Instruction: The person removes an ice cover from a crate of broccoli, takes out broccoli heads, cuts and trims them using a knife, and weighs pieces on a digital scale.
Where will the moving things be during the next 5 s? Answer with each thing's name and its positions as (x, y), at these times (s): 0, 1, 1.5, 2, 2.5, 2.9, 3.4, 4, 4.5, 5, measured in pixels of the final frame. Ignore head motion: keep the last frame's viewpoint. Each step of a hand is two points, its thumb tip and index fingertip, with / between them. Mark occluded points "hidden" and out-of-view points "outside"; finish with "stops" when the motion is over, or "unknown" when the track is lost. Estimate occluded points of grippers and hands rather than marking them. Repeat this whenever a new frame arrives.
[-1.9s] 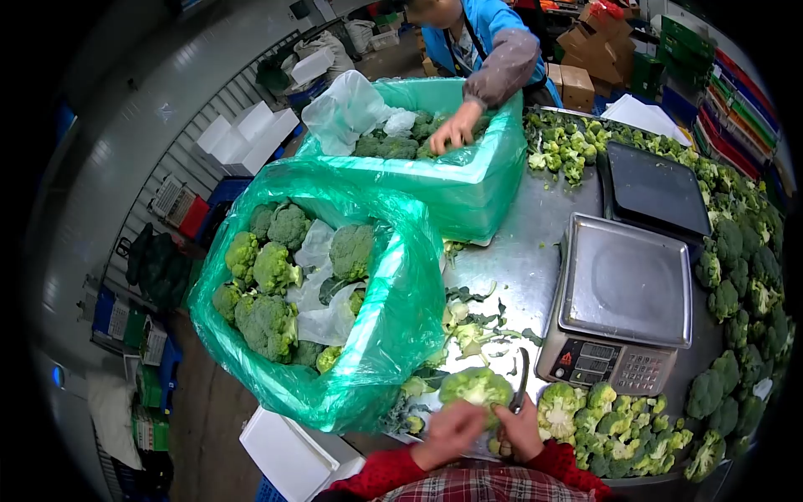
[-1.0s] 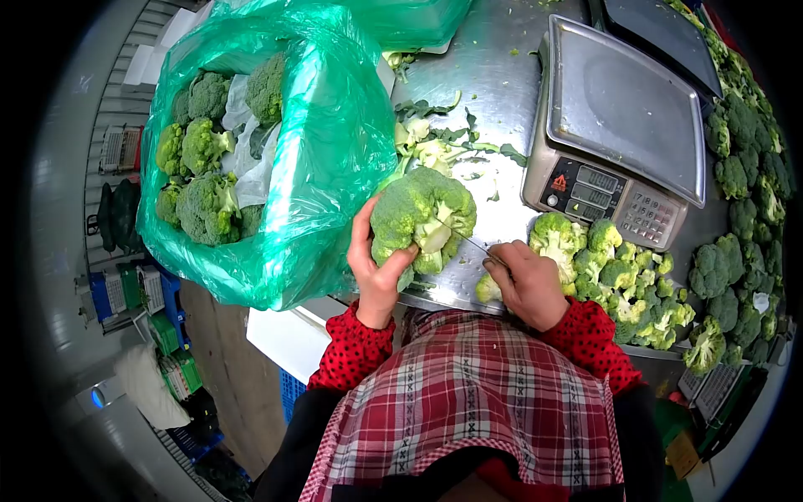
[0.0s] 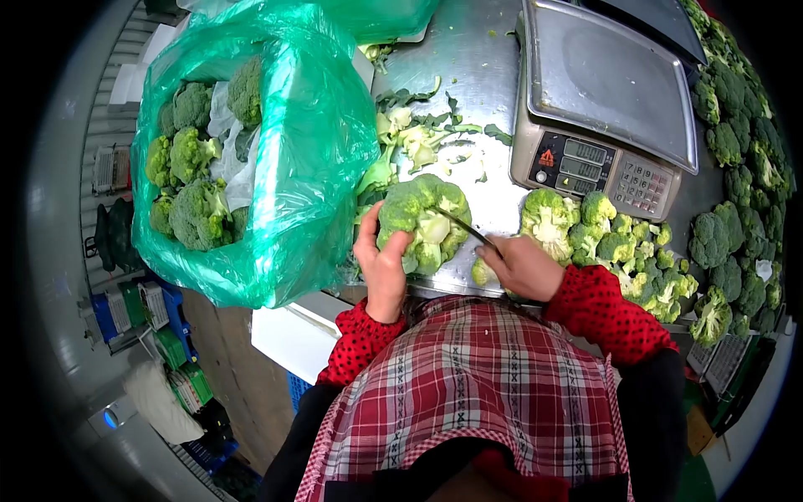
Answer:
curved knife: (477, 235) (467, 234) (479, 234) (532, 153) (657, 229) (622, 231) (568, 229) (678, 88) hidden hidden
broccoli head: (423, 222) (411, 214) (409, 218) (419, 225) (598, 79) (600, 79) (600, 79) (635, 82) hidden hidden
broccoli head: (201, 216) (201, 216) (201, 216) (201, 216) (201, 216) (201, 216) (201, 216) (201, 216) (201, 216) (205, 191)
broccoli floret: hidden hidden hidden (513, 190) (628, 247) (601, 244) hidden hidden hidden hidden
left hand: (403, 234)/(392, 204) (397, 227)/(379, 196) (393, 228)/(375, 206) (392, 230)/(393, 205) (571, 114)/(609, 72) (506, 220)/(503, 189) (490, 254)/(487, 237) (488, 254)/(486, 242) (509, 248)/(504, 229) (201, 181)/(169, 167)
right hand: (483, 248)/(496, 249) (477, 251)/(491, 249) (480, 251)/(492, 270) (503, 207)/(505, 194) (620, 248)/(637, 230) (595, 256)/(603, 238) (551, 255)/(571, 221) (658, 84)/(649, 95) (724, 205)/(714, 202) (722, 205)/(716, 203)

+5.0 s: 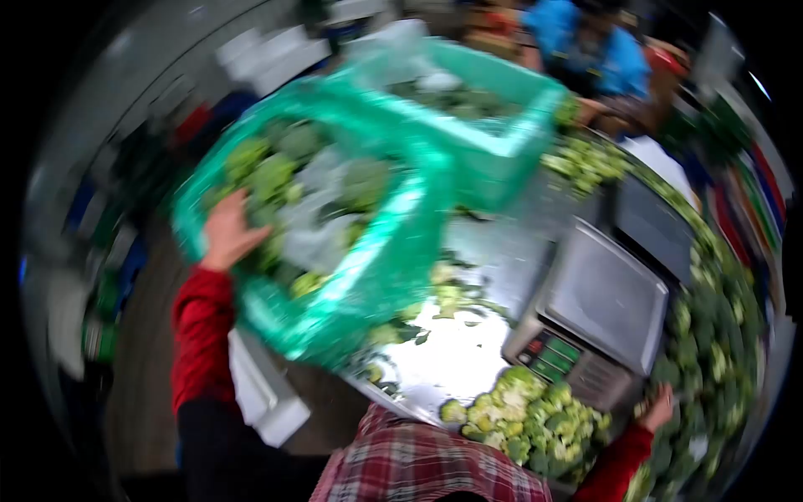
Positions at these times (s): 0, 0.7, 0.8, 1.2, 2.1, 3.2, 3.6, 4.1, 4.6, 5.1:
curved knife: hidden (506, 357) (526, 351) (511, 369) hidden (461, 331) (474, 354) (500, 336) (506, 333) (539, 337)
broccoli head: (251, 232) (243, 217) (379, 296) (442, 326) (438, 332) (435, 327) (429, 336) (426, 340) (434, 335) (463, 347)
left hand: (269, 230)/(249, 193) (226, 253)/(224, 218) (379, 321)/(364, 262) (453, 325)/(432, 301) (453, 326)/(419, 305) (443, 311)/(430, 301) (426, 330)/(423, 312) (413, 352)/(421, 307) (411, 334)/(421, 300) (446, 364)/(453, 313)
right hand: (669, 383)/(664, 383) (487, 386)/(495, 373) (499, 374)/(506, 363) (493, 394)/(504, 379) (470, 373)/(472, 362) (471, 361)/(474, 359) (470, 372)/(470, 376) (478, 344)/(479, 346) (488, 357)/(491, 340) (500, 363)/(512, 338)

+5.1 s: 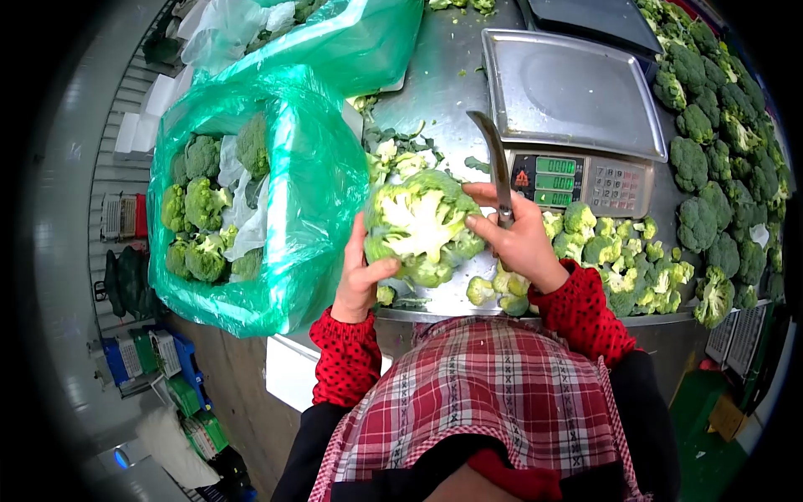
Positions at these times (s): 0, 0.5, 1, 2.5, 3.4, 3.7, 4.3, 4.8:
curved knife: (498, 169) (473, 254) (455, 239) (601, 230) (633, 132) (556, 51) (703, 236) (654, 234)
broccoli head: (423, 226) (400, 223) (398, 223) (453, 199) (547, 95) (544, 92) (711, 183) hidden
left hand: (395, 260)/(386, 198) (379, 236)/(362, 210) (379, 243)/(351, 219) (422, 195)/(421, 173) (443, 241)/(422, 214) (530, 283)/(538, 246) (575, 335)/(594, 333) (573, 290)/(575, 272)
right hand: (468, 223)/(467, 188) (474, 269)/(478, 256) (465, 268)/(475, 260) (571, 266)/(590, 238) (595, 170)/(618, 138) (541, 95)/(567, 70) (734, 212)/(713, 203) (629, 246)/(632, 241)

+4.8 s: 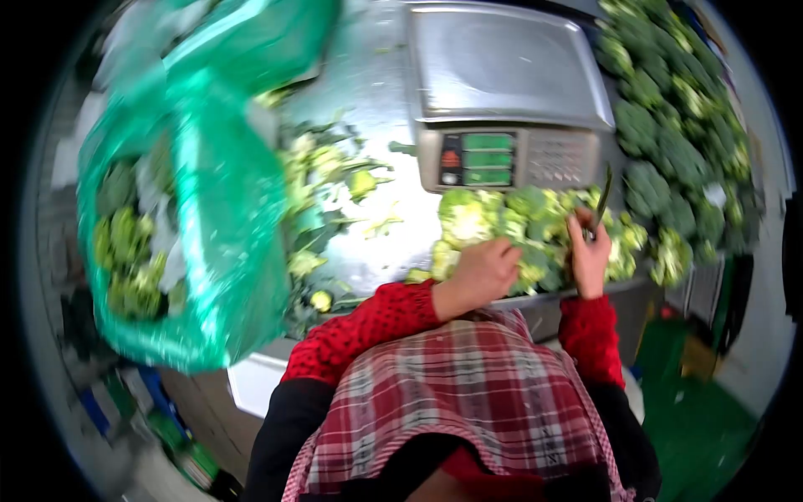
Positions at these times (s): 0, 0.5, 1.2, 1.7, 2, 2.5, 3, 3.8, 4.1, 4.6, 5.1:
curved knife: (601, 205) (482, 227) (383, 218) (353, 246) (357, 236) (359, 206) (567, 203) (424, 249) (420, 232) (361, 138) (382, 201)
broccoli head: (162, 163) (162, 163) (162, 163) (162, 163) (162, 163) (162, 163) (162, 163) (162, 163) (166, 150) (90, 301) (327, 255)
small pale broccoli floret: (363, 183) (363, 183) (311, 236) (304, 259) (311, 262) (354, 263) (557, 207) hidden hidden hidden hidden
left hand: (517, 272)/(518, 254) (389, 214)/(344, 185) (335, 238)/(312, 220) (328, 249)/(289, 252) (330, 257)/(298, 262) (366, 274)/(332, 257) (398, 177)/(394, 146) (164, 205)/(138, 167) (169, 164)/(157, 125) (89, 324)/(74, 288) (326, 258)/(298, 243)
right hand: (575, 219)/(577, 213) (465, 225)/(466, 204) (381, 242)/(381, 213) (375, 262)/(372, 244) (364, 257)/(364, 240) (365, 247)/(369, 241) (544, 214)/(561, 192) (408, 264)/(408, 245) (418, 277)/(421, 257) (349, 181)/(355, 160) (384, 236)/(387, 212)

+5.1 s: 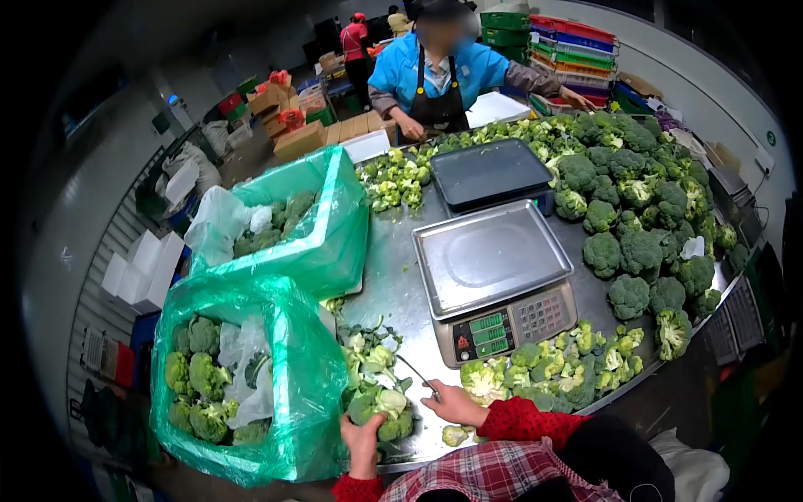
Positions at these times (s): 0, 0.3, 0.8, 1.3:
curved knife: (418, 375) (428, 397) (414, 409) (426, 406)
broccoli head: (380, 412) (382, 406) (387, 404) (394, 400)
left hand: (380, 412)/(359, 405) (385, 404)/(357, 400) (398, 410)/(355, 399) (416, 408)/(368, 397)
right hand: (421, 398)/(423, 383) (428, 412)/(425, 399) (431, 422)/(424, 408) (442, 417)/(438, 409)

